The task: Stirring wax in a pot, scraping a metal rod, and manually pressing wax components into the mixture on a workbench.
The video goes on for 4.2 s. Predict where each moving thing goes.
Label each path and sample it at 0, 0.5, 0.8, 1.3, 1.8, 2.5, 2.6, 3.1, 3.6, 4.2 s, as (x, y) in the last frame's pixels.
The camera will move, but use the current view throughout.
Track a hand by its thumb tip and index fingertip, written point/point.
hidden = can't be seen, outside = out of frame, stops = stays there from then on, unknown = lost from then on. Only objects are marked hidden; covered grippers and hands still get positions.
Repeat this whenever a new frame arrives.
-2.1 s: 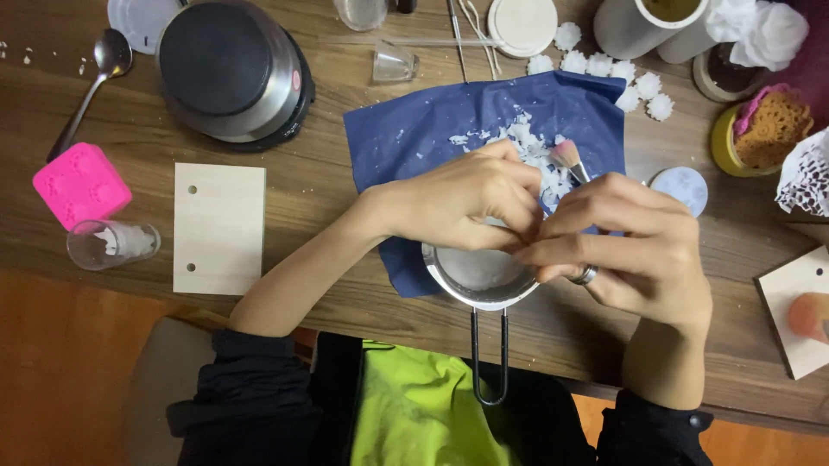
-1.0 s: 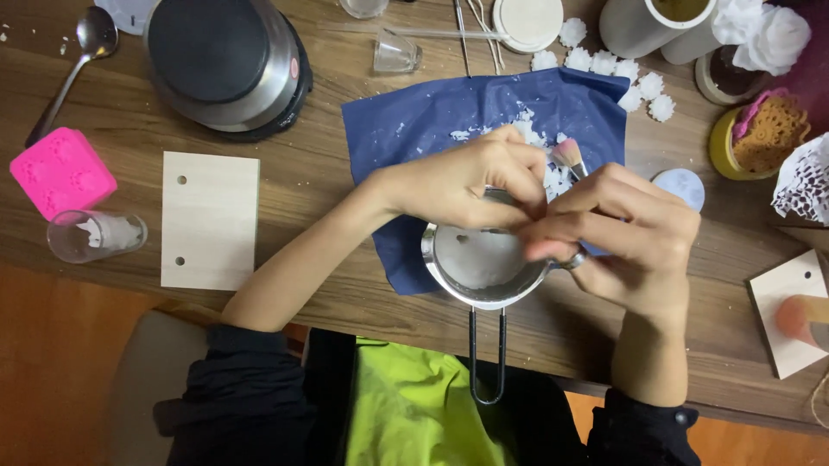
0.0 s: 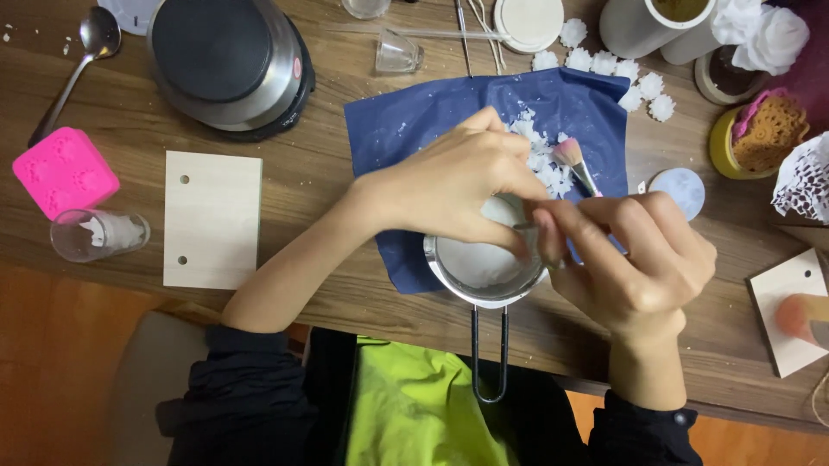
left hand: (533, 264)/(524, 232) (539, 231)/(532, 245) (541, 255)/(550, 235) (530, 232)/(498, 225) (510, 216)/(489, 227) (532, 263)/(519, 233) (538, 248)/(512, 224) (589, 228)/(535, 222) (548, 215)/(519, 249) (543, 238)/(500, 241)
right hand: (549, 204)/(552, 207) (539, 231)/(558, 222) (560, 205)/(567, 242) (523, 240)/(536, 223) (557, 200)/(590, 258) (524, 238)/(551, 252) (544, 214)/(569, 245) (585, 211)/(599, 270) (578, 220)/(591, 271) (547, 216)/(564, 234)

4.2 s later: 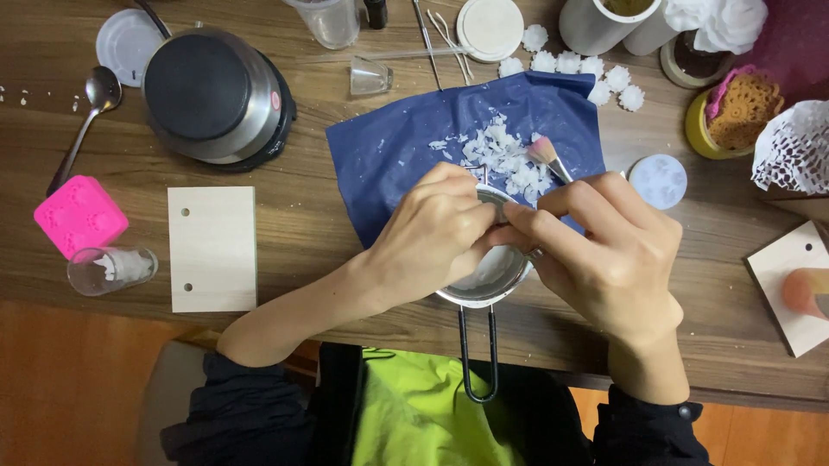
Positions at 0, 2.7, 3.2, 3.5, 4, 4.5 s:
left hand: (512, 229)/(472, 236) (515, 225)/(495, 233) (485, 224)/(487, 248) (479, 228)/(482, 250) (485, 231)/(480, 244) (498, 223)/(479, 224)

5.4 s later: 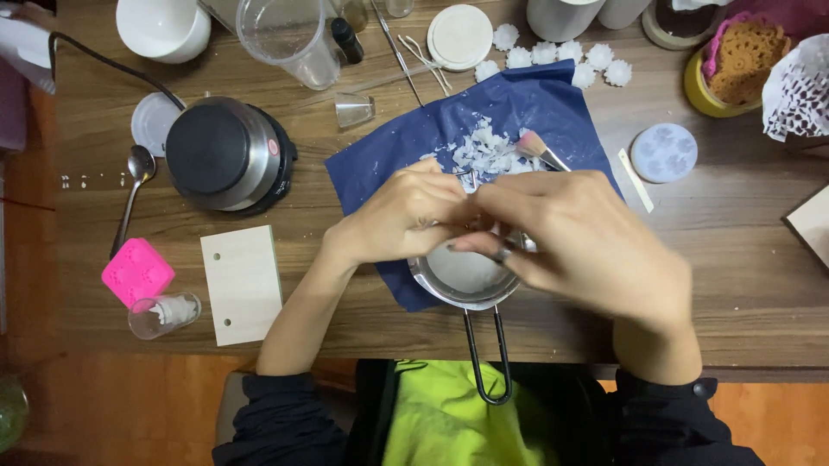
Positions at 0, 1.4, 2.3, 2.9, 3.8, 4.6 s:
left hand: (468, 223)/(472, 231) (442, 229)/(432, 238) (473, 227)/(456, 218) (463, 215)/(448, 228) (451, 216)/(448, 236) (472, 235)/(450, 229)
right hand: (468, 241)/(494, 235) (458, 225)/(478, 228) (503, 214)/(497, 228) (452, 233)/(492, 224) (459, 232)/(470, 227) (492, 233)/(486, 234)

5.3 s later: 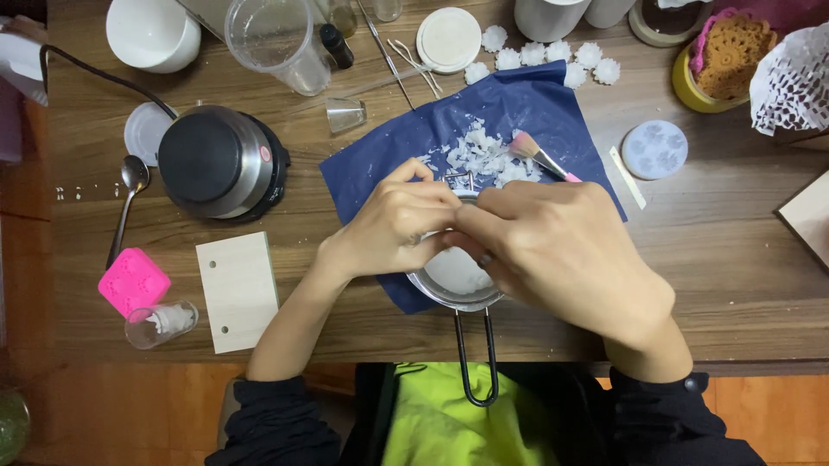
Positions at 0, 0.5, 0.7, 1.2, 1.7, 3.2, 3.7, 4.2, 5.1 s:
steel melting pot with black handle: (459, 261) (467, 265) (467, 263) (472, 252) stops
thin metal stirring rod: hidden hidden hidden hidden (532, 224) hidden hidden hidden (481, 231)
left hand: (464, 229)/(452, 234) (458, 234)/(461, 236) (457, 228)/(464, 227) (458, 227)/(466, 231) (429, 191)/(437, 191) (507, 244)/(484, 218) (522, 246)/(483, 238) (506, 253)/(476, 216) (455, 195)/(443, 189)
right hand: (460, 233)/(489, 233) (471, 212)/(514, 243) (481, 209)/(511, 235) (484, 218)/(535, 237) (555, 201)/(617, 237) (524, 251)/(563, 254) (514, 257)/(536, 248) (491, 253)/(491, 255) (451, 247)/(440, 243)

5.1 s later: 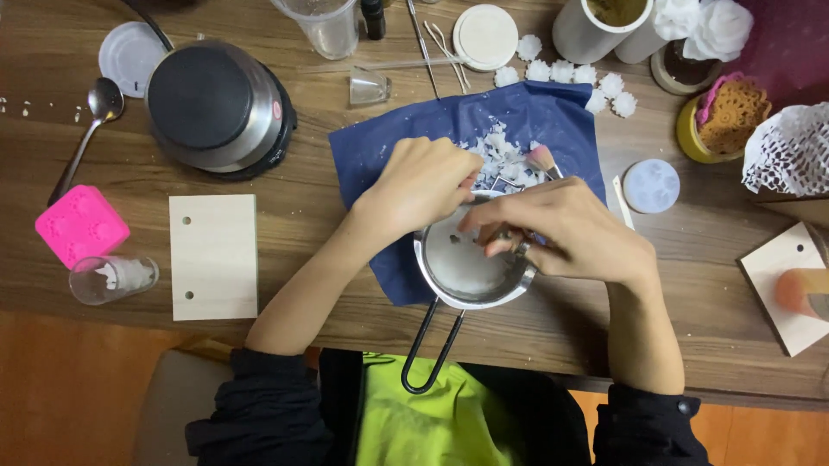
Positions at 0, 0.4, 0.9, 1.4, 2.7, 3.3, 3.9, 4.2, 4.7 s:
thin metal stirring rod: (516, 237) (504, 238) (490, 238) (478, 239) hidden hidden hidden hidden hidden
left hand: (466, 195)/(456, 187) (465, 201)/(459, 192) (465, 199)/(454, 196) (464, 198)/(451, 195) (509, 245)/(502, 239) (515, 246)/(501, 244) (526, 241)/(514, 229) (519, 240)/(498, 230) (502, 237)/(487, 230)
right hand: (482, 247)/(469, 242) (553, 262)/(517, 294) (539, 250)/(520, 297) (525, 243)/(495, 268) (514, 228)/(544, 270) (568, 224)/(556, 260) (560, 240)/(555, 265) (575, 245)/(555, 235) (552, 230)/(540, 231)

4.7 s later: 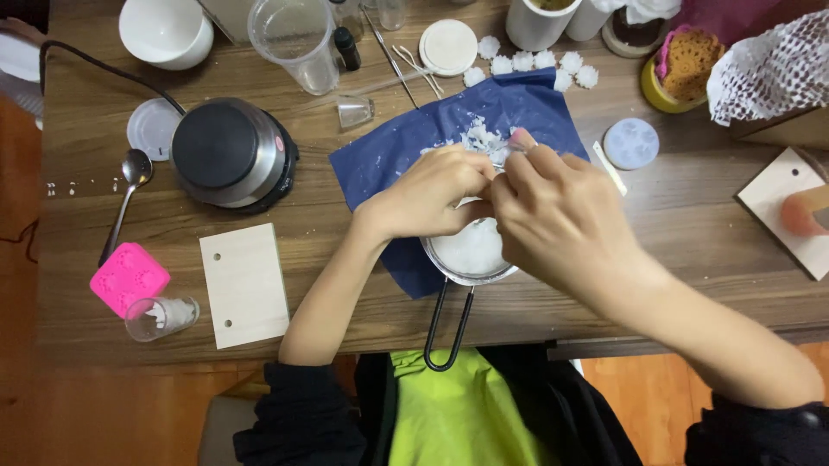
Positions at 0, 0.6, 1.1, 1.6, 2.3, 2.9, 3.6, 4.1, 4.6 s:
thin metal stirring rod: hidden hidden (508, 172) (510, 184) (551, 132) (617, 121) hidden hidden hidden
left hand: (489, 210)/(475, 207) (493, 213)/(487, 213) (473, 233)/(473, 216) (470, 222)/(470, 216) (441, 143)/(449, 147) (466, 148)/(447, 171) (521, 195)/(527, 184) (533, 211)/(512, 201) (532, 207)/(513, 197)
right hand: (524, 186)/(514, 190) (503, 194)/(502, 197) (506, 145)/(498, 177) (507, 184)/(504, 199) (607, 108)/(573, 122) (697, 102)/(663, 108) (530, 208)/(526, 223) (523, 215)/(537, 227) (522, 214)/(541, 227)

